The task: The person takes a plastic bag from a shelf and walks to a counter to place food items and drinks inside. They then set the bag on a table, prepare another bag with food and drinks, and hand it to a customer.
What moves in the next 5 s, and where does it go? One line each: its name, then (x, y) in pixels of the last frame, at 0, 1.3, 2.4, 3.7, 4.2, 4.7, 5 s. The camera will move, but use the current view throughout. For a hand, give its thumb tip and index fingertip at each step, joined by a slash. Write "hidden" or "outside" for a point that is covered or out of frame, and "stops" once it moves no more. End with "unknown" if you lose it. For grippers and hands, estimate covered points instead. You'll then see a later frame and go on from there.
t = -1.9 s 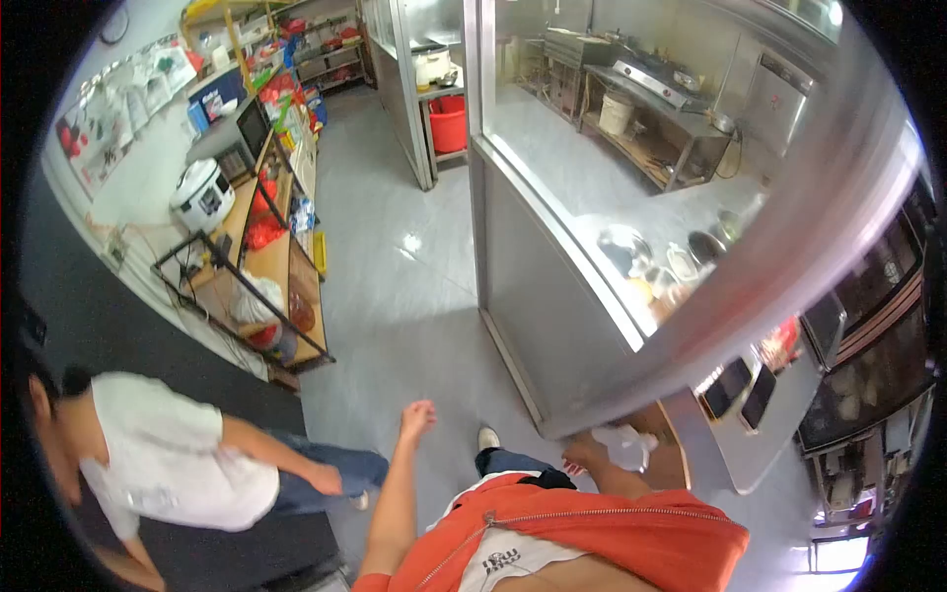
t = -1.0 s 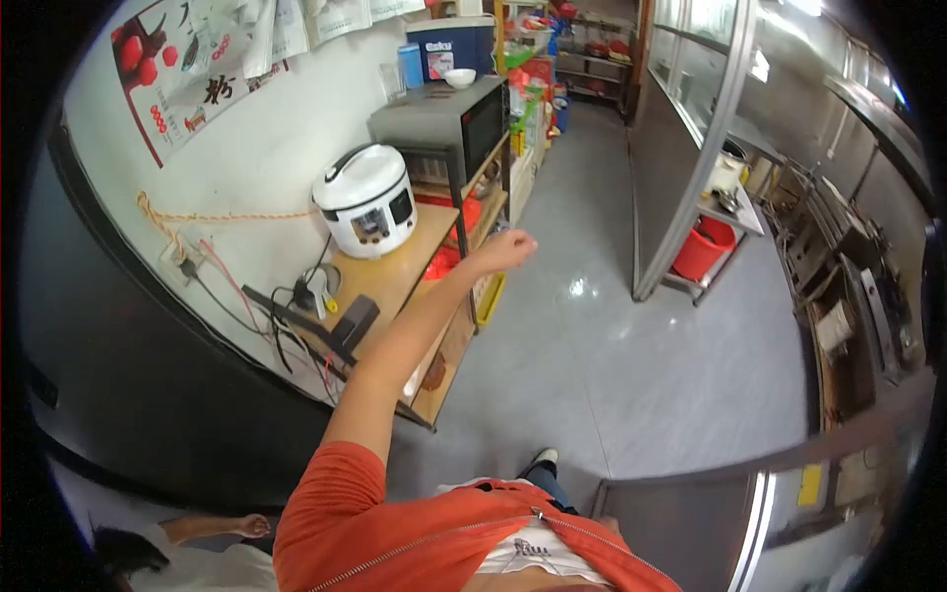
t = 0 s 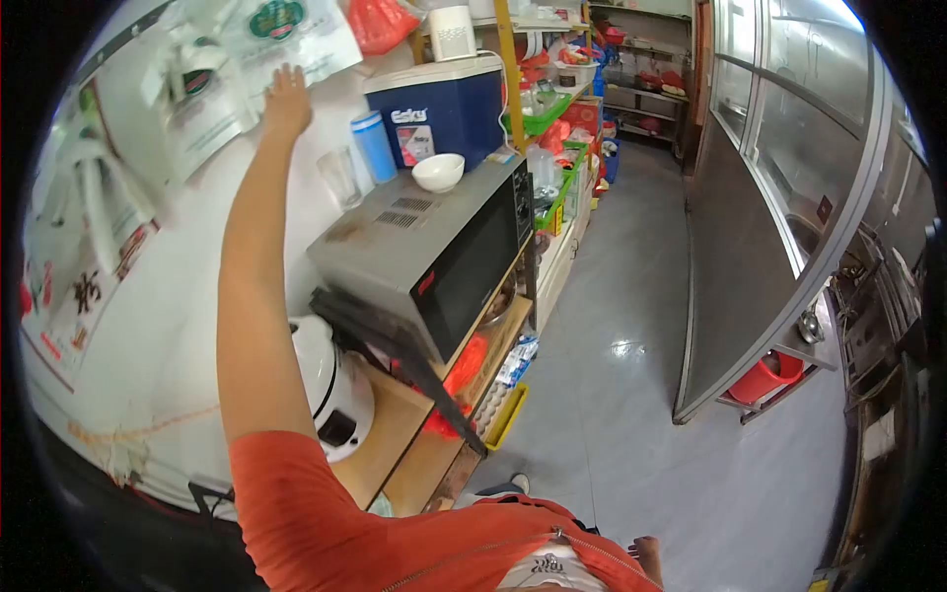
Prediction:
white printed plastic bag: (284, 37) (449, 173) (631, 334) outside outside hidden hidden
white printed plastic bag: hidden (315, 36) (315, 36) (668, 568) outside hidden hidden
left hand: (298, 102)/(296, 67) (499, 211)/(497, 211) (266, 99)/(279, 73) (669, 587)/outside outside unknown
right hand: (634, 540)/(633, 540) (653, 402)/(657, 400) (656, 350)/(662, 340) outside outside unknown

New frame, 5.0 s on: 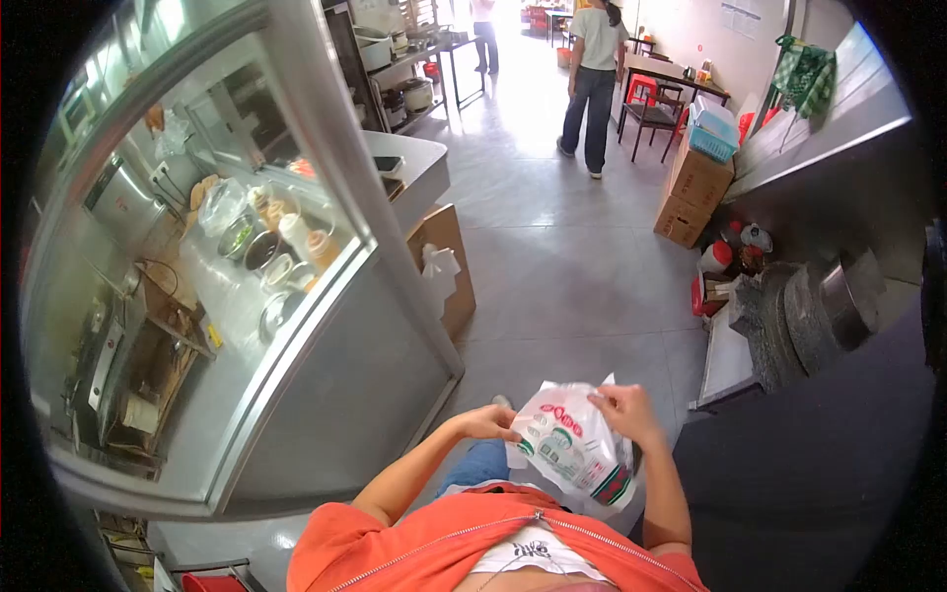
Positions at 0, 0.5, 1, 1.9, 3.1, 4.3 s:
white printed plastic bag: (610, 482) (678, 255) (644, 141) (613, 79) (559, 38) (528, 23)
white printed plastic bag: (567, 438) (622, 199) (602, 110) (567, 65) (541, 36) (509, 23)
left hand: (520, 439)/(527, 430) (565, 185)/(571, 196) (558, 100)/(576, 110) (558, 55)/(557, 59) (535, 33)/(535, 36) (512, 17)/(510, 19)
right hand: (594, 398)/(600, 398) (677, 198)/(676, 206) (632, 113)/(635, 120) (600, 68)/(603, 68) (550, 33)/(553, 35) (515, 23)/(516, 23)

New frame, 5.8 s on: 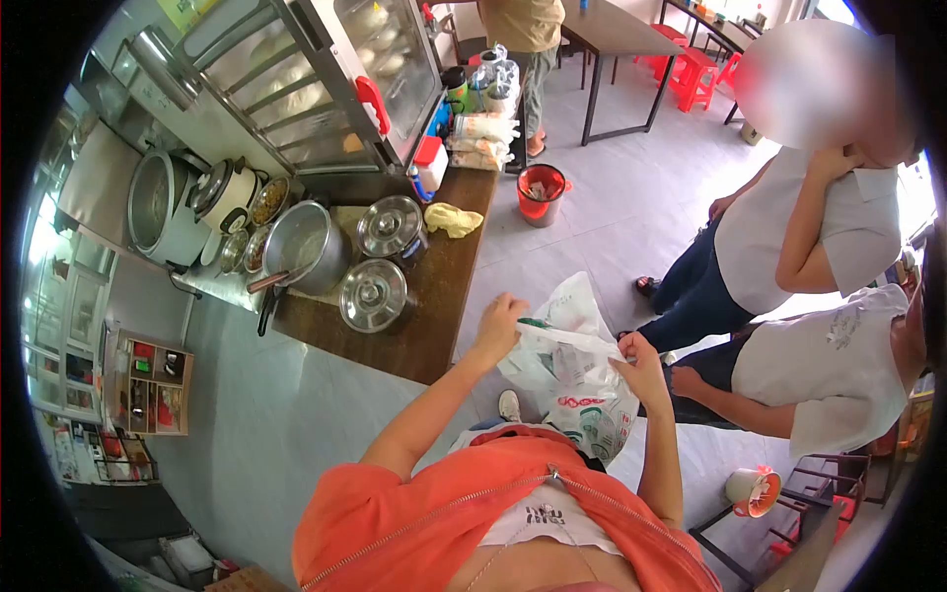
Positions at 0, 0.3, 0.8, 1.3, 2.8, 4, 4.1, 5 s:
white printed plastic bag: (592, 417) (608, 415) (615, 352) (581, 240) (533, 260) (519, 247) (520, 249) (534, 244)
white printed plastic bag: (562, 337) (568, 334) (564, 289) (567, 186) (460, 240) (468, 220) (476, 220) (465, 216)
soy milk pouch: (484, 129) (484, 129) (484, 129) (483, 124) (464, 239) (463, 216) hidden hidden
soy milk pouch: (479, 148) (479, 148) (479, 148) (479, 148) (479, 148) (452, 155) (451, 204) (471, 222)
left hand: (524, 328)/(524, 303) (529, 344)/(518, 321) (516, 219)/(497, 187) (494, 143)/(492, 111) (449, 246)/(452, 244) (438, 151)/(429, 146) (430, 196)/(428, 195) (455, 208)/(445, 207)
right hand: (613, 363)/(618, 351) (622, 354)/(620, 350) (616, 285)/(611, 283) (607, 197)/(604, 202) (509, 205)/(501, 210) (509, 200)/(496, 202) (507, 197)/(493, 200) (507, 200)/(490, 193)

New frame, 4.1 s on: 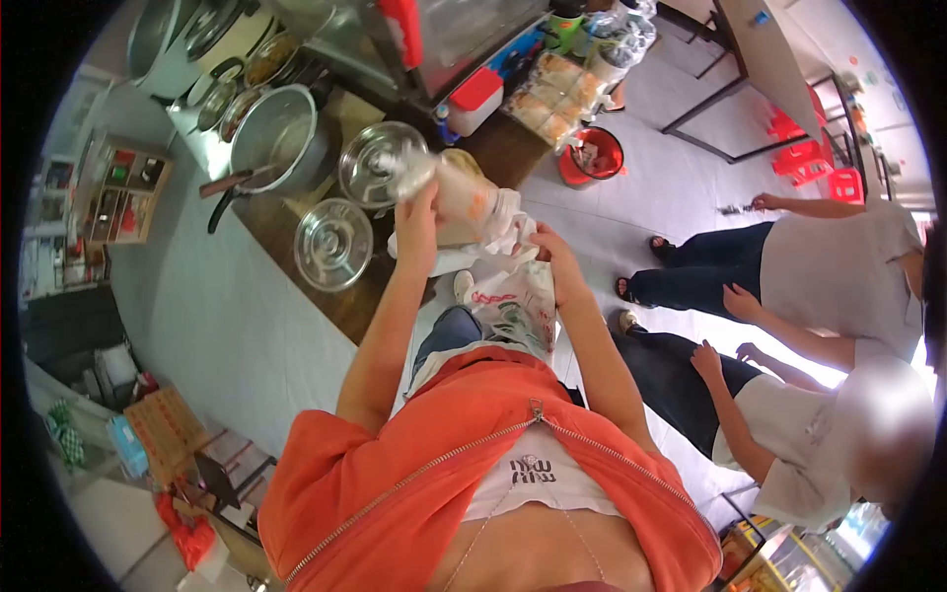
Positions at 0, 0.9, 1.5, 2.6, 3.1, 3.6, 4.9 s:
white printed plastic bag: (511, 311) (528, 315) (520, 251) (522, 310) (543, 289) hidden hidden
white printed plastic bag: (481, 240) (471, 224) (519, 188) (462, 224) (476, 217) (515, 230) (501, 208)
soy milk pouch: (462, 197) (480, 218) hidden (467, 204) (474, 200) hidden hidden
soy milk pouch: (567, 80) (567, 80) (570, 76) (467, 234) (481, 231) hidden hidden
left hand: (436, 183)/(438, 171) (467, 199)/(457, 185) (582, 81)/(598, 67) (455, 249)/(437, 230) (400, 241)/(401, 228) (598, 167)/(611, 154) (576, 117)/(584, 141)
right hand: (535, 236)/(518, 220) (531, 245)/(518, 215) (512, 215)/(505, 203) (525, 229)/(510, 203) (539, 230)/(531, 204) (532, 247)/(519, 220) (514, 238)/(507, 214)

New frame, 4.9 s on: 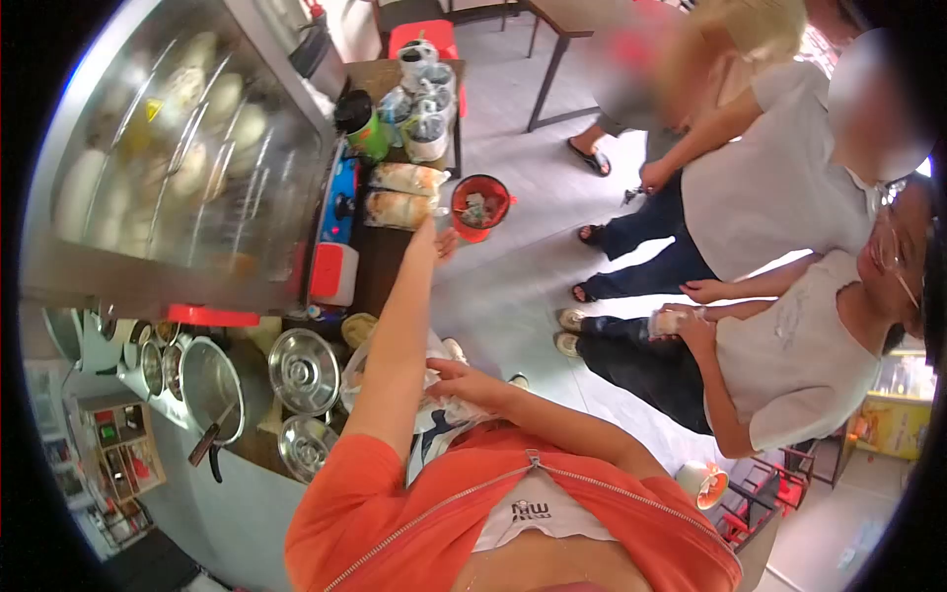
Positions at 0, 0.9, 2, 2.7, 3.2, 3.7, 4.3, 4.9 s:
white printed plastic bag: hidden (454, 419) (480, 416) (502, 417) (586, 439) (654, 439) (600, 334) (646, 268)
white printed plastic bag: (407, 373) (376, 377) (406, 400) (400, 386) (479, 418) (567, 397) (541, 262) (584, 83)
soy milk pouch: (400, 210) (552, 229) (422, 401) (413, 394) (482, 424) (579, 421) hidden hidden
left hand: (429, 213)/(450, 230) (544, 212)/(546, 229) (431, 365)/(426, 358) (364, 412)/(353, 416) (372, 460)/(372, 448) (503, 382)/(497, 365) (525, 233)/(522, 206) outside/(588, 5)
right hand: (431, 394)/(417, 369) (423, 393)/(406, 368) (441, 392)/(426, 363) (450, 381)/(438, 374) (598, 369)/(580, 356) (665, 379)/(655, 364) (619, 269)/(607, 256) (662, 225)/(660, 224)

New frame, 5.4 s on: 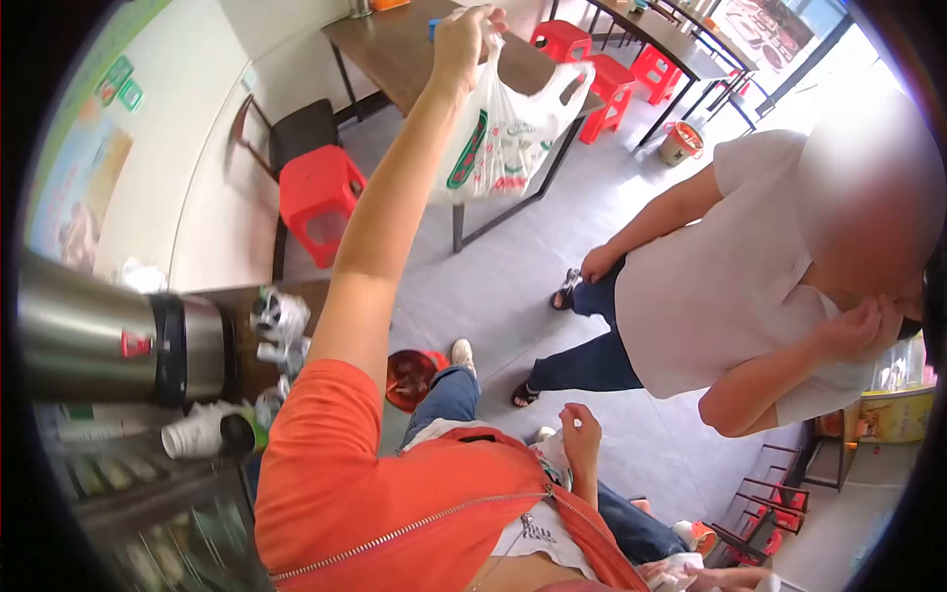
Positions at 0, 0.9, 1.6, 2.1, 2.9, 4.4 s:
white printed plastic bag: (553, 459) (554, 342) (578, 292) (548, 212) (542, 208) (553, 218)
white printed plastic bag: (496, 141) (488, 80) (492, 79) (485, 88) (485, 91) (512, 39)
left hand: (490, 13)/(498, 17) (501, 194)/(491, 186) (499, 90)/(496, 88) (479, 99)/(472, 95) (487, 101)/(488, 93) (509, 25)/(510, 30)
right hand: (567, 413)/(569, 406) (570, 315)/(577, 307) (588, 248)/(592, 248) (564, 194)/(572, 195) (554, 191)/(561, 190) (573, 202)/(579, 208)

